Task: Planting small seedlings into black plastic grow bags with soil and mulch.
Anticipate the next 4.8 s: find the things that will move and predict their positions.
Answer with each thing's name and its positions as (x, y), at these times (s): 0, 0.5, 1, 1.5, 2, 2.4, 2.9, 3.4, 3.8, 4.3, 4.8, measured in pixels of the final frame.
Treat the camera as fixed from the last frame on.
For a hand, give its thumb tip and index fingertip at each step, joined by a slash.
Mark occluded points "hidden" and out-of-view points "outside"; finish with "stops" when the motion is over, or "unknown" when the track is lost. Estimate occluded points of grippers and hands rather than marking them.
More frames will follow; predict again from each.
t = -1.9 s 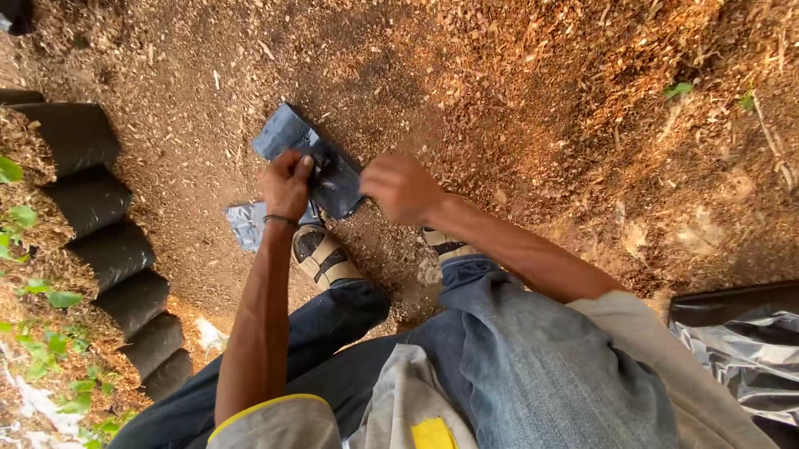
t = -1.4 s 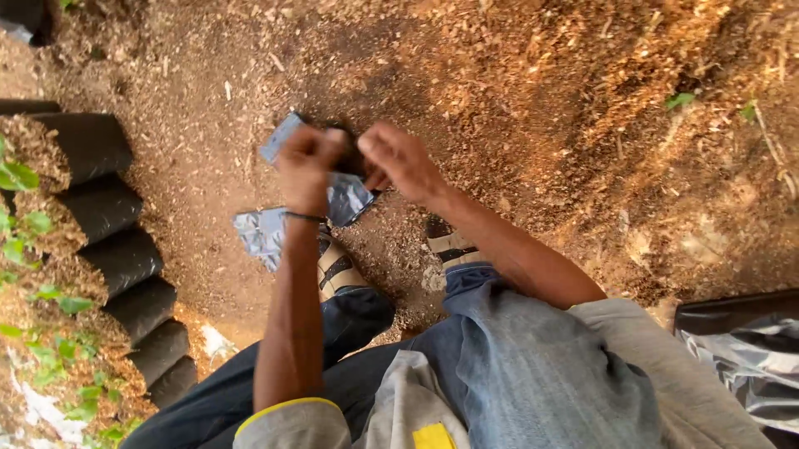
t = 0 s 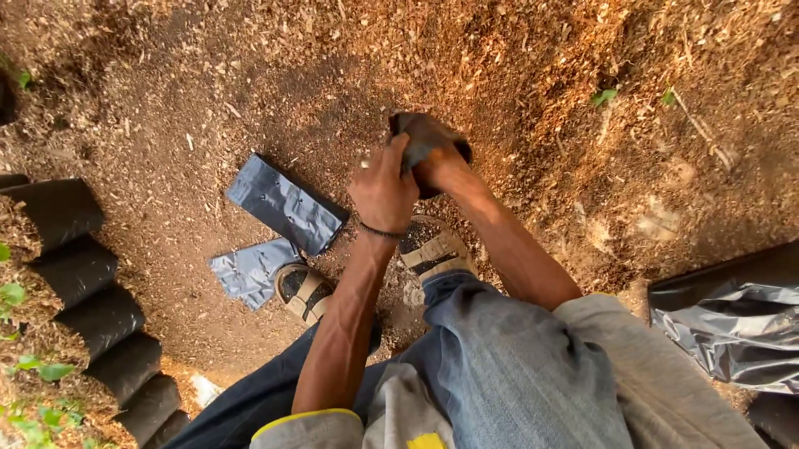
black plastic grow bag: (428, 150) (342, 164) (353, 172) (381, 128) (382, 126) (405, 138) (406, 104) (408, 104) (404, 110) (397, 132) (408, 118)
left hand: (394, 159)/(396, 135) (316, 179)/(291, 174) (338, 173)/(332, 150) (342, 128)/(324, 76) (393, 112)/(369, 74) (378, 135)/(385, 127) (372, 141)/(354, 115) (379, 121)/(351, 93) (376, 90)/(370, 88) (360, 100)/(367, 89) (364, 111)/(362, 88)
right hand: (419, 128)/(414, 132) (353, 103)/(337, 78) (481, 37)/outside (444, 112)/(468, 31) (474, 128)/(507, 109) (439, 79)/(446, 88) (417, 133)/(408, 123) unknown

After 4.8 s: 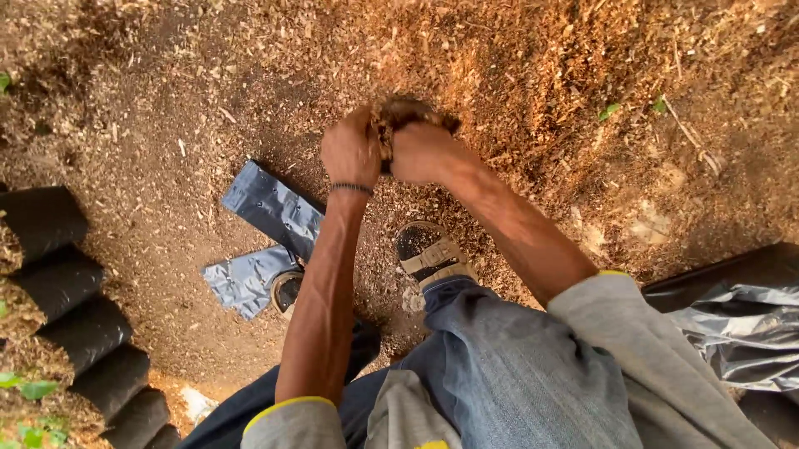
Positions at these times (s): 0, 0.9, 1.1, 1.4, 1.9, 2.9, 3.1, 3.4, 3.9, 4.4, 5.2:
black plastic grow bag: (409, 127) (401, 134) (404, 131) (407, 143) (403, 125) (406, 120) (412, 129) (408, 136) (419, 133) (420, 128) (397, 121)
left hand: (365, 118)/(363, 95) (365, 150)/(338, 127) (366, 156)/(361, 146) (362, 139)/(354, 138) (379, 162)/(368, 145) (376, 162)/(371, 144) (371, 144)/(370, 143) (367, 153)/(353, 149) (358, 167)/(364, 157) (375, 148)/(367, 116) (364, 155)/(348, 135)
right hand: (408, 161)/(405, 158) (392, 138)/(386, 133) (393, 156)/(400, 156) (389, 155)/(402, 164) (389, 163)/(408, 173) (406, 161)/(414, 169) (404, 164)/(414, 169) (403, 163)/(415, 168) (441, 133)/(424, 136) (429, 132)/(412, 130) (407, 163)/(403, 165)

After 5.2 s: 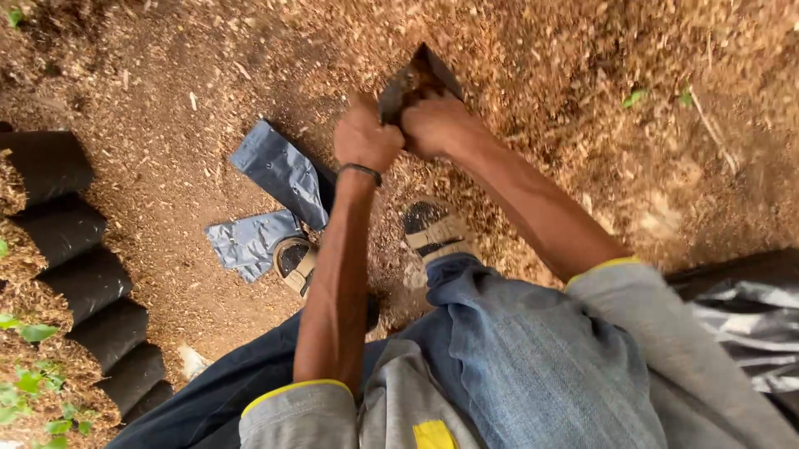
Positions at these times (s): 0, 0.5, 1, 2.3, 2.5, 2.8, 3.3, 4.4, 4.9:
black plastic grow bag: (418, 97) (427, 113) (434, 108) (410, 98) (436, 103) (428, 110) (420, 117) stops
left hand: (381, 131)/(366, 109) (382, 142)/(378, 142) (379, 122)/(373, 110) (339, 75)/(352, 73) (366, 99)/(384, 110) (424, 121)/(394, 95) (388, 81)/(385, 68) (408, 40)/(404, 33) (375, 95)/(388, 77)
right hand: (426, 141)/(421, 144) (438, 142)/(432, 144) (414, 132)/(421, 138) (511, 138)/(487, 110) (539, 26)/outside (515, 84)/(528, 38) (472, 42)/(462, 34) (505, 131)/(521, 87) (420, 94)/(413, 83)

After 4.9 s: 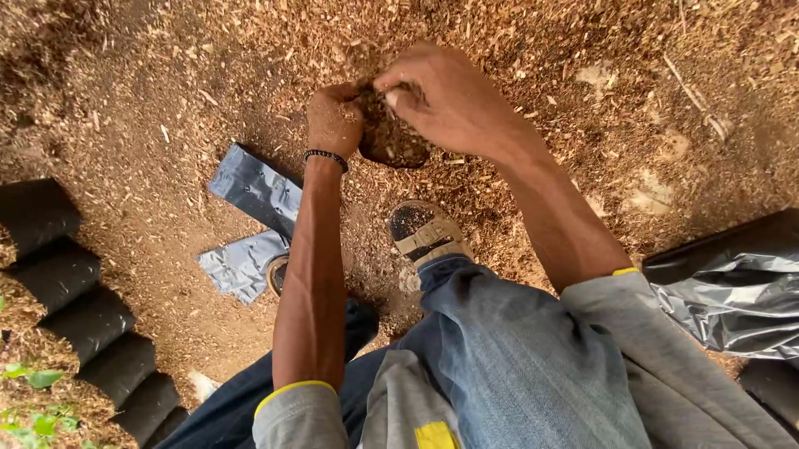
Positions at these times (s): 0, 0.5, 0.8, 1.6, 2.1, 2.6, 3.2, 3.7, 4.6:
small green sprig: hidden hidden (428, 88) (467, 84) (446, 95) (545, 86) (618, 212) stops
left hand: (352, 106)/(363, 86) (363, 139)/(341, 115) (344, 134)/(337, 118) (359, 131)/(341, 115) (438, 133)/(439, 114) (463, 157)/(456, 133) (422, 149)/(417, 138) (388, 128)/(380, 113) (498, 124)/(479, 51)
right hand: (389, 105)/(382, 93) (403, 141)/(378, 131) (446, 100)/(434, 87) (483, 92)/(475, 94) (485, 101)/(469, 106) (527, 106)/(520, 102) outside unknown

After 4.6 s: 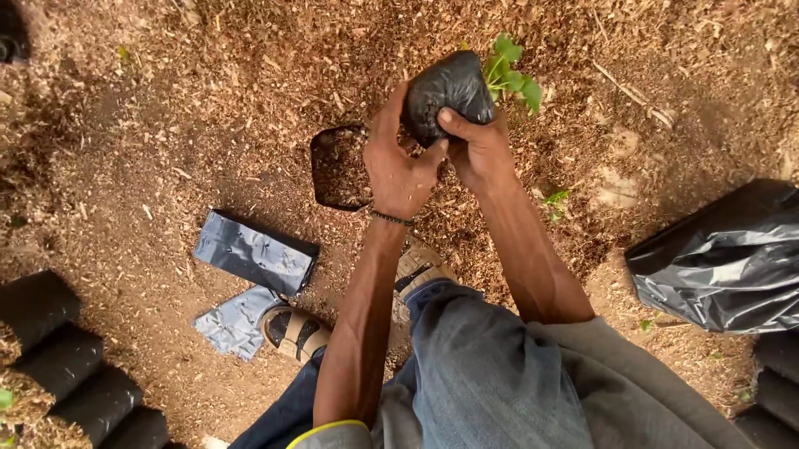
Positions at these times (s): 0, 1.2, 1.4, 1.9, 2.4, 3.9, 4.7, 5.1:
leafy seedling with root ball: (497, 81) (508, 107) (512, 102) (524, 115) (537, 106) (452, 100) (444, 82) (425, 100)
small crumpled black seedling bag: (447, 95) (466, 115) (455, 115) (255, 132) hidden hidden hidden hidden
left hand: (438, 143)/(402, 84) (436, 152)/(432, 136) (421, 155)/(417, 149) (238, 145)/(238, 143) (257, 52)/(219, 27) (412, 100)/(395, 80) (404, 122)/(404, 104) (424, 122)/(419, 117)
right hand: (445, 113)/(450, 88) (498, 93)/(459, 84) (508, 82)/(470, 71) (557, 117)/(517, 110) (563, 111)/(542, 87) (436, 116)/(449, 93) (426, 105)/(433, 83) (444, 99)/(441, 91)

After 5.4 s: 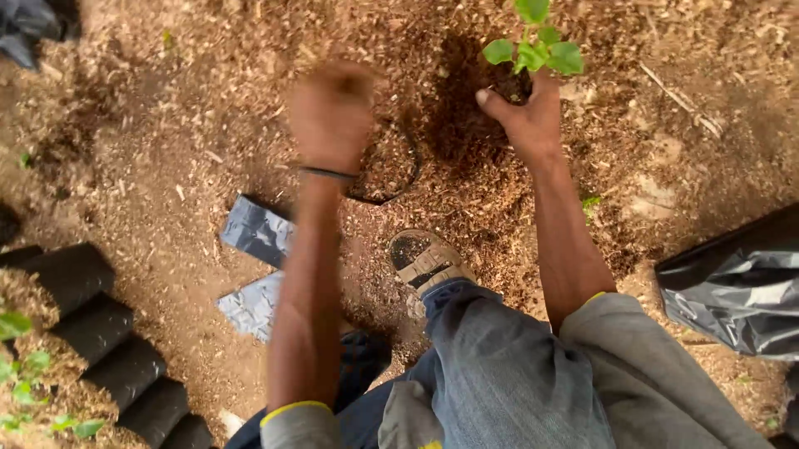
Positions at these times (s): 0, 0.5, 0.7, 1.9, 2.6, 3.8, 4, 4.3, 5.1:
leafy seedling with root ball: (531, 57) (528, 98) (512, 98) (369, 173) (362, 158) stops
left hand: (354, 68)/(357, 86) (462, 55)/(496, 60) (445, 80)/(484, 73) (357, 132)/(360, 124) (347, 139)/(347, 109) (334, 138)/(330, 133) (331, 126)/(315, 109) (346, 127)/(348, 115) (388, 125)/(370, 98)
right hand: (476, 100)/(512, 58) (481, 94)/(508, 58) (481, 108)/(499, 68) (385, 178)/(371, 154) (514, 20)/outside (391, 98)/(395, 56) (438, 144)/(426, 98) (366, 122)/(354, 85) (445, 147)/(447, 107)

